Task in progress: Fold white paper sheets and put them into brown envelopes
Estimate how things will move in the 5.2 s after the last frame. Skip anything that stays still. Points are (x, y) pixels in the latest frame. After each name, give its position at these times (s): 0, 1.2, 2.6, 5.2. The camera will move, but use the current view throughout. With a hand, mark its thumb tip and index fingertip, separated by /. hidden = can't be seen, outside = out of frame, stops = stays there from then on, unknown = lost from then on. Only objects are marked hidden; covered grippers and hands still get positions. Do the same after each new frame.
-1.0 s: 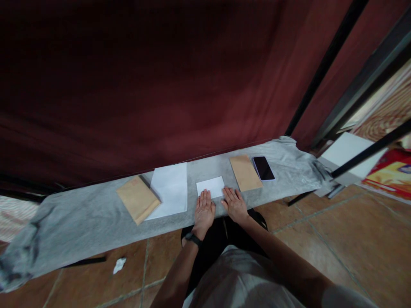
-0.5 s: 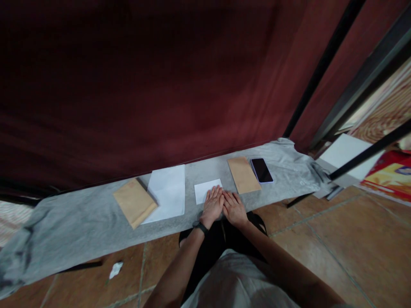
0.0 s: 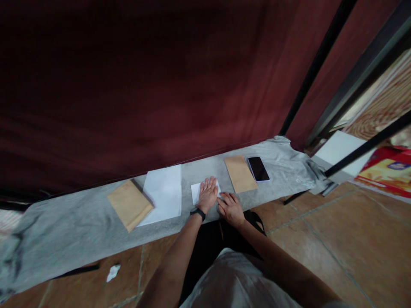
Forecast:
left hand: (214, 190)/(217, 181) (195, 196)/(192, 192) unknown
right hand: (219, 206)/(216, 199) (220, 206)/(217, 197) (218, 200)/(214, 196) (209, 198)/(206, 190)

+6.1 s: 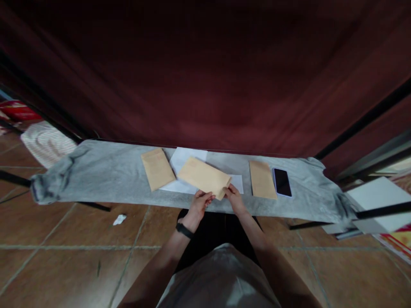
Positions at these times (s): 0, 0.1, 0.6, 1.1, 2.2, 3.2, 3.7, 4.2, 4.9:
brown envelope: (204, 177) (206, 176) (214, 173) (217, 183) (213, 189) (210, 190) (187, 177) (189, 175) (190, 179)
left hand: (214, 192)/(209, 193) (215, 193)/(211, 192) (221, 192)/(219, 192) (226, 204)/(232, 189) (221, 204)/(229, 180) (206, 200)/(219, 180) (184, 186)/(190, 165) (185, 187)/(192, 167) (189, 188)/(192, 168)
right hand: (224, 187)/(221, 185) (225, 188)/(223, 186) (232, 187)/(231, 183) (235, 189)/(235, 184) (232, 192)/(231, 189) (225, 190)/(224, 190) (228, 186)/(226, 179) (221, 186)/(223, 177) (229, 186)/(232, 177)

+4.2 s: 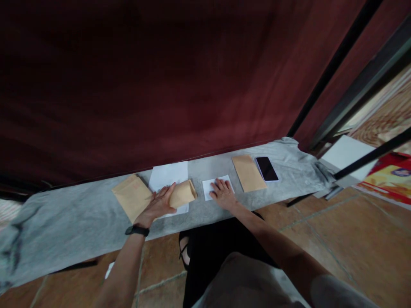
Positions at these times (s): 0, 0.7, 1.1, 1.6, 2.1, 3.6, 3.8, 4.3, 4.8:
left hand: (173, 210)/(174, 186) (177, 209)/(175, 187) (178, 210)/(175, 188) (210, 207)/(207, 191) (219, 210)/(212, 197) (219, 199)/(214, 188) (217, 202)/(212, 191) (210, 199)/(213, 197) (211, 191)/(208, 186)
right hand: (211, 194)/(211, 184) (218, 191)/(219, 181) (217, 193)/(216, 182) (216, 193)/(215, 184) (228, 198)/(229, 187) (220, 192)/(217, 182) (221, 192)/(219, 181) (222, 196)/(219, 186) (232, 179)/(231, 179)

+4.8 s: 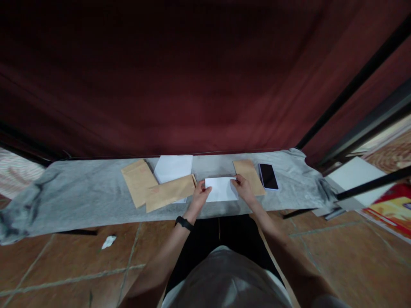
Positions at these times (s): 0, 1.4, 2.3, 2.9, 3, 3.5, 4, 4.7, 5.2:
brown envelope: (171, 193) (171, 193) (181, 193) (192, 194) (194, 194) (194, 195) (178, 201) (177, 202) (183, 199)
left hand: (210, 187)/(208, 182) (212, 203)/(208, 187) (197, 202)/(195, 178) (207, 207)/(213, 186) (208, 208)/(215, 187) (199, 206)/(206, 185) (186, 210)/(187, 187) (188, 209)/(185, 185) (193, 208)/(191, 183)
right hand: (233, 180)/(231, 180) (223, 198)/(224, 186) (223, 197)/(224, 186) (214, 200)/(207, 195) (214, 203)/(207, 197) (211, 201)/(204, 197) (227, 193)/(233, 187) (227, 193)/(227, 193) (224, 192)/(224, 197)

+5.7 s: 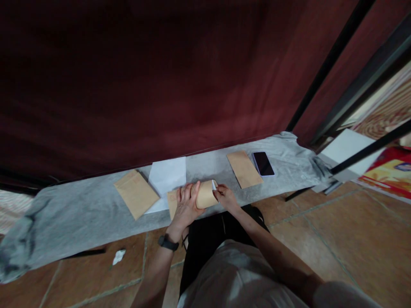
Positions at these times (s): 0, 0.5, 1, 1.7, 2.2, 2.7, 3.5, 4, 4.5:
brown envelope: (192, 198) (194, 197) (199, 193) (202, 182) (203, 179) (206, 175) (208, 176) stops
left hand: (205, 207)/(199, 183) (205, 207)/(200, 182) (208, 206)/(203, 183) (214, 198)/(211, 197) (213, 197)/(210, 195) (210, 192)/(207, 192) (211, 179)/(210, 171) (214, 169)/(213, 161) (219, 190)/(222, 180)
right hand: (214, 192)/(211, 195) (216, 193)/(218, 180) (219, 191)/(217, 190) (220, 191)/(220, 190) (219, 191)/(219, 188) (226, 184)/(226, 182) (221, 194)/(215, 188) (220, 195)/(214, 189) (226, 192)/(219, 188)

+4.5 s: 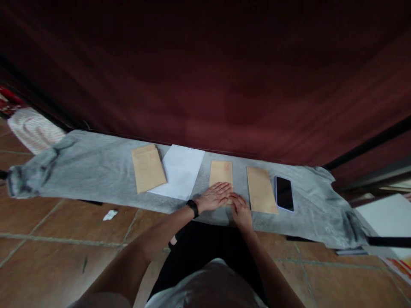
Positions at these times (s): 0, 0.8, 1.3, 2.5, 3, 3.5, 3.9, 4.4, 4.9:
left hand: (227, 200)/(234, 191) (222, 227)/(227, 208) (222, 226)/(229, 203) (225, 192)/(228, 184) (227, 182)/(230, 173) (218, 208)/(222, 198) (216, 202)/(220, 199) (213, 202)/(220, 198) (216, 213)/(218, 199)
right hand: (234, 205)/(227, 198) (217, 199)/(212, 193) (220, 176)/(216, 169) (224, 211)/(222, 199) (224, 211)/(222, 198) (228, 207)/(224, 199) (230, 203)/(224, 199) (218, 214)/(217, 201) (225, 215)/(224, 201)

